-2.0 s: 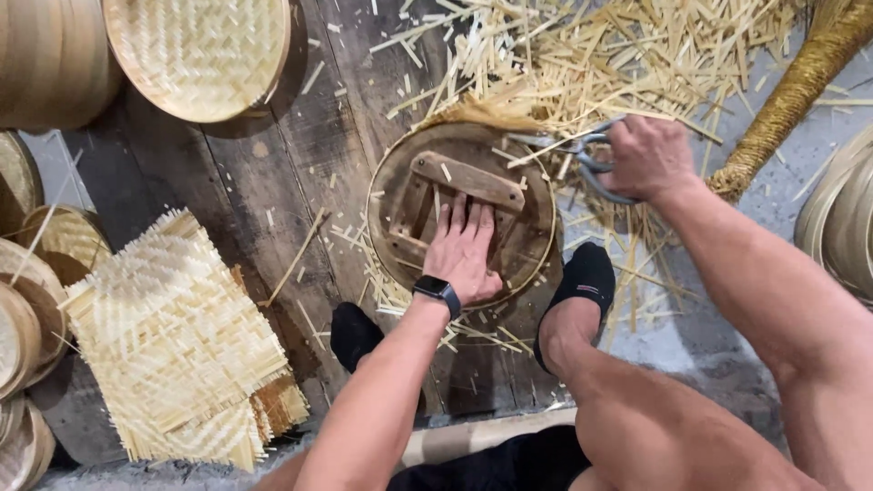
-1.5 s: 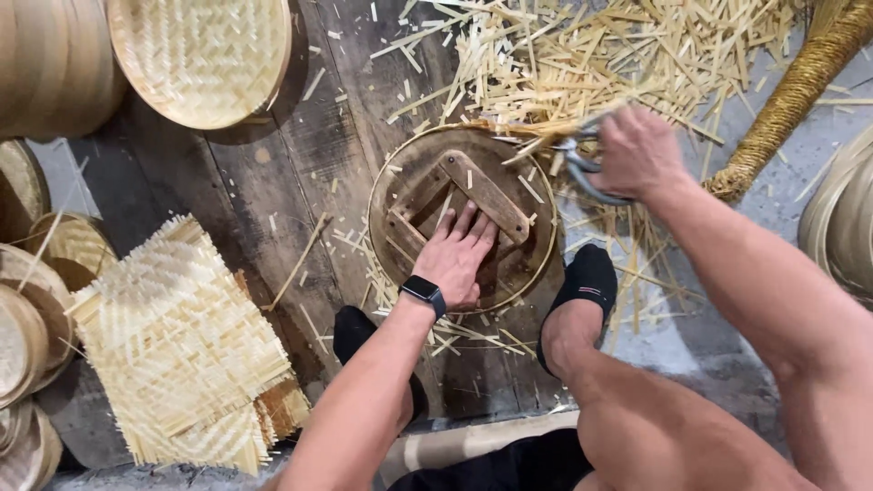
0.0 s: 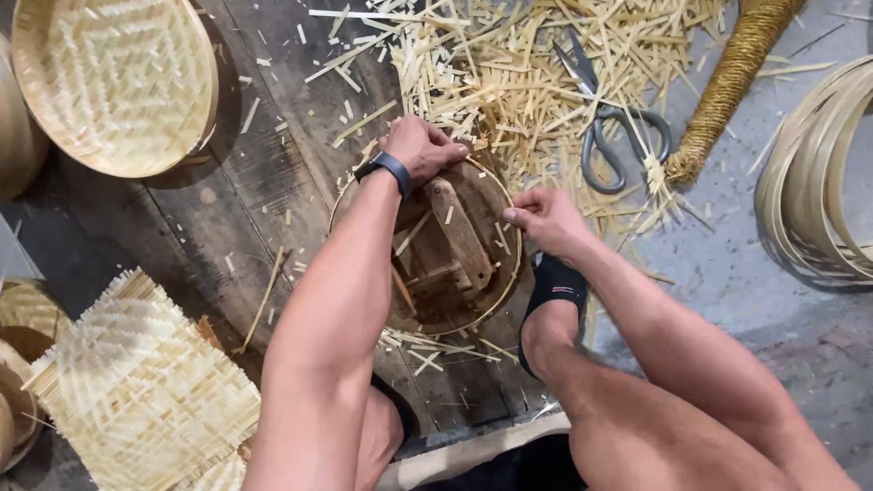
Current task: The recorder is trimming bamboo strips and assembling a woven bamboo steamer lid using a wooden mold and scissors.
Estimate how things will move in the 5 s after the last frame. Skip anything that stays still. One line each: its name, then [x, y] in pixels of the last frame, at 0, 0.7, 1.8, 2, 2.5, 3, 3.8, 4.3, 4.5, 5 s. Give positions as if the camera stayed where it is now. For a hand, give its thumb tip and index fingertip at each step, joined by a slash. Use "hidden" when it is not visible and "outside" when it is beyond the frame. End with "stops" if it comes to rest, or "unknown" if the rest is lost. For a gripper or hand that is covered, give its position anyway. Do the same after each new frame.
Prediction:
round wooden mold: [431, 239] [430, 242] [433, 212] [429, 211] [422, 272] [495, 251] [435, 250] [403, 249] [382, 248] [382, 248]
round woven bamboo lid: [427, 237] [430, 241] [438, 204] [434, 201] [405, 215] [287, 172] [406, 214] [129, 57] [83, 60] [110, 66]
left hand: [464, 151]/[449, 151] [352, 197]/[351, 197] [430, 289]/[422, 291] [426, 291]/[421, 289] [392, 328]/[362, 261] [114, 245]/[188, 212] [533, 261]/[511, 220] [213, 168]/[231, 139] [183, 139]/[183, 116] [196, 155]/[130, 129]
right hand: [506, 214]/[513, 212] [514, 249]/[519, 238] [525, 241]/[535, 240] [523, 240]/[529, 236] [452, 235]/[426, 186] [596, 213]/[543, 201] [552, 239]/[543, 250] [562, 230]/[548, 243] stops

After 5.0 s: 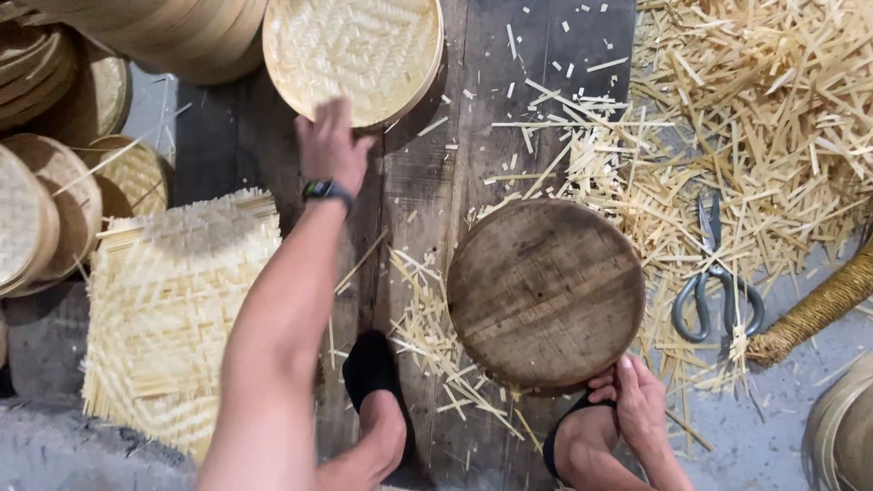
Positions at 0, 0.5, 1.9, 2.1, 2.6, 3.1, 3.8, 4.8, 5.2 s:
woven bamboo mat: [177, 297] [174, 312] [520, 267] [528, 260] [526, 254] [484, 236] [516, 272] stops
thin bamboo hoop: hidden hidden hidden hidden hidden outside [738, 374] [515, 265] [521, 266]
left hand: [373, 139]/[344, 95] [256, 298]/[251, 299] [436, 272]/[417, 270] [447, 276]/[432, 274] [436, 263]/[425, 261] [413, 249]/[398, 239] [470, 208]/[448, 193] [428, 241]/[428, 215] [430, 250]/[427, 240]
right hand: [625, 359]/[603, 363] [543, 365]/[529, 390] [515, 335]/[530, 287] [514, 328]/[521, 283] [513, 327]/[522, 283] [835, 391]/outside outside [619, 283]/[628, 264] [624, 282]/[632, 266]

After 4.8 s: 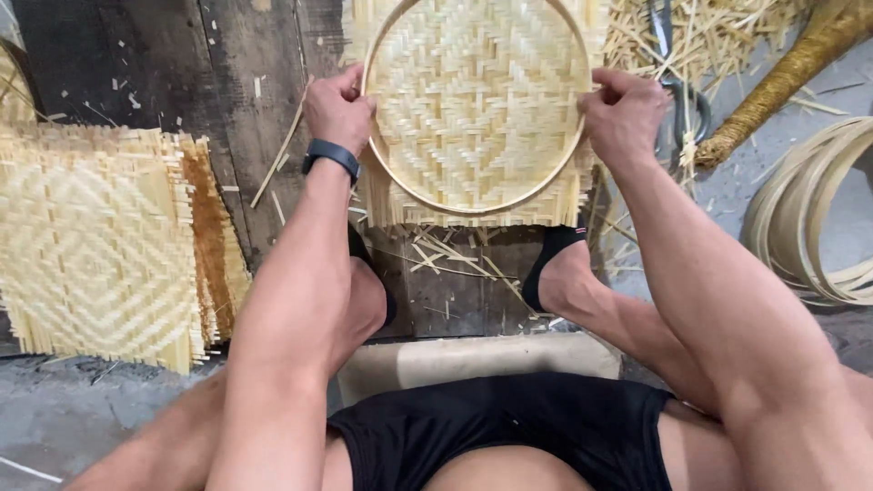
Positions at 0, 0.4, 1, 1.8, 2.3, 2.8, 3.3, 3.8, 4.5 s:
woven bamboo mat: [475, 98] [475, 98] [475, 98] [503, 78] [491, 108] [490, 113] [470, 127] [475, 69] [544, 41]
thin bamboo hoop: [476, 95] [482, 98] [482, 104] [502, 85] [487, 106] [487, 114] [470, 128] [475, 70] [542, 54]
left hand: [368, 96]/[359, 60] [372, 110]/[365, 97] [376, 118]/[367, 108] outside outside/[457, 20] outside/[461, 16] [400, 18]/[393, 59] [304, 34]/[327, 66] [316, 51]/[366, 22]
right hand: [587, 96]/[595, 72] [591, 96]/[598, 76] [588, 96]/[594, 84] [435, 210]/[436, 150] outside [556, 10]/[550, 58] [547, 29]/[541, 64] [744, 14]/[718, 22] [762, 38]/[690, 6]

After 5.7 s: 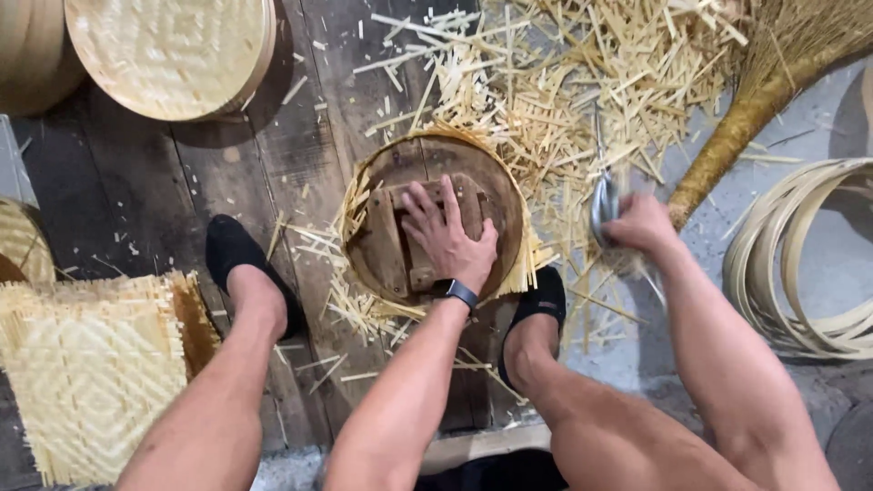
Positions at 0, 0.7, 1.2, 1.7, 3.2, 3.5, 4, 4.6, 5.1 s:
metal scissors: [606, 184] [533, 193] [529, 176] [554, 177] [540, 176] [529, 170] [526, 166] [540, 171] [528, 166]
round wooden mold: [434, 218] [429, 222] [432, 228] [434, 232] [433, 231] [429, 232] [424, 234] [430, 228] [436, 227]
woven bamboo mat: [434, 218] [429, 222] [432, 228] [434, 232] [432, 231] [428, 233] [424, 234] [430, 228] [435, 227]
thin bamboo hoop: [434, 218] [429, 222] [432, 228] [434, 232] [432, 231] [428, 233] [424, 234] [430, 228] [435, 227]
left hand: [490, 221]/[443, 174] [486, 226]/[440, 177] [487, 240]/[454, 180] [467, 277]/[480, 211] [473, 281]/[449, 214] [457, 296]/[450, 224] [442, 292]/[451, 236] [485, 245]/[442, 178] [476, 277]/[471, 197]
right hand: [605, 229]/[619, 223] [537, 223]/[568, 194] [539, 198]/[569, 182] [573, 193]/[587, 177] [557, 194]/[578, 174] [554, 176]/[560, 160] [555, 186]/[560, 162] [557, 184]/[571, 180] [552, 169]/[570, 169]

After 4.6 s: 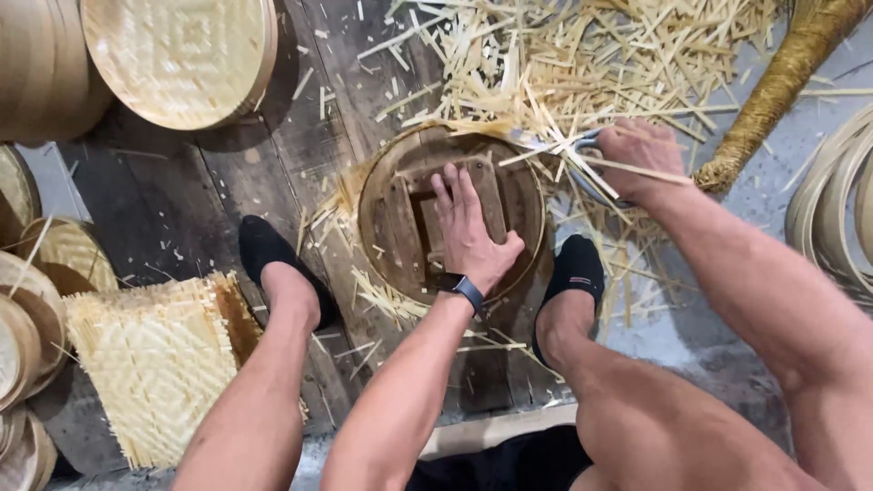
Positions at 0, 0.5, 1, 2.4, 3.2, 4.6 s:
metal scissors: [566, 147] [553, 142] [555, 139] [544, 129] [643, 109] [643, 109]
round wooden mold: [452, 218] [457, 217] [446, 209] [457, 207] [466, 222] [466, 191]
thin bamboo hoop: [452, 218] [458, 217] [447, 207] [456, 205] [467, 214] [464, 196]
left hand: [510, 231]/[458, 167] [503, 264]/[490, 183] [514, 189]/[440, 182] [486, 278]/[482, 209] [510, 115]/[490, 129] [431, 282]/[428, 277]
right hand: [587, 159]/[602, 152] [581, 143]/[602, 141] [574, 150]/[591, 127] [566, 152]/[600, 123] [559, 212]/[560, 213] [547, 239]/[550, 239]

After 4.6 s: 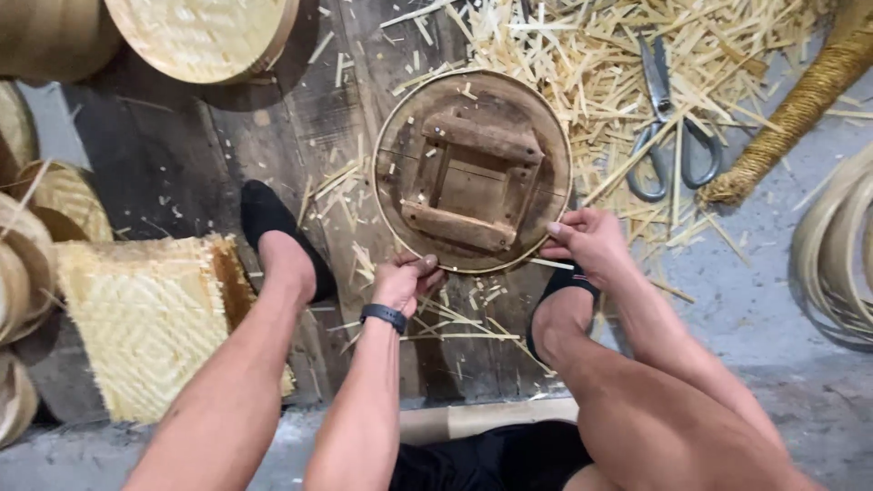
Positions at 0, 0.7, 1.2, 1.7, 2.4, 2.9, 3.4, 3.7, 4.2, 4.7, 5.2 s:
round wooden mold: [472, 172] [470, 117] [597, 204] [544, 189] [479, 169] [479, 169] [479, 169] [479, 169] [479, 169] [479, 169] hidden
woven bamboo mat: hidden [408, 120] [362, 112] [437, 149] outside outside [168, 27] stops
thin bamboo hoop: [472, 172] [428, 122] [362, 112] [437, 149] outside outside [168, 27] stops
woven bamboo mat: [147, 331] [147, 331] [147, 331] [147, 331] [147, 331] [147, 331] [147, 331] [147, 331] [132, 318] outside [489, 170]
left hand: [431, 261]/[428, 256] [435, 221]/[376, 176] [263, 141]/[282, 136] [318, 95]/[325, 103] [307, 120]/[317, 109] [237, 80]/[241, 56] [236, 104]/[164, 56] [257, 310]/[164, 302] [146, 264]/[140, 265] [114, 254]/[131, 281] [465, 239]/[460, 229]
right hand: [550, 224]/[553, 225] [454, 175]/[461, 156] [638, 181]/[592, 163] [579, 202]/[539, 220] [591, 211]/[567, 222] [594, 210]/[569, 227] [594, 210]/[567, 224] [591, 212]/[567, 227] [596, 213]/[571, 228] [617, 200]/[600, 200] [579, 189]/[585, 174]

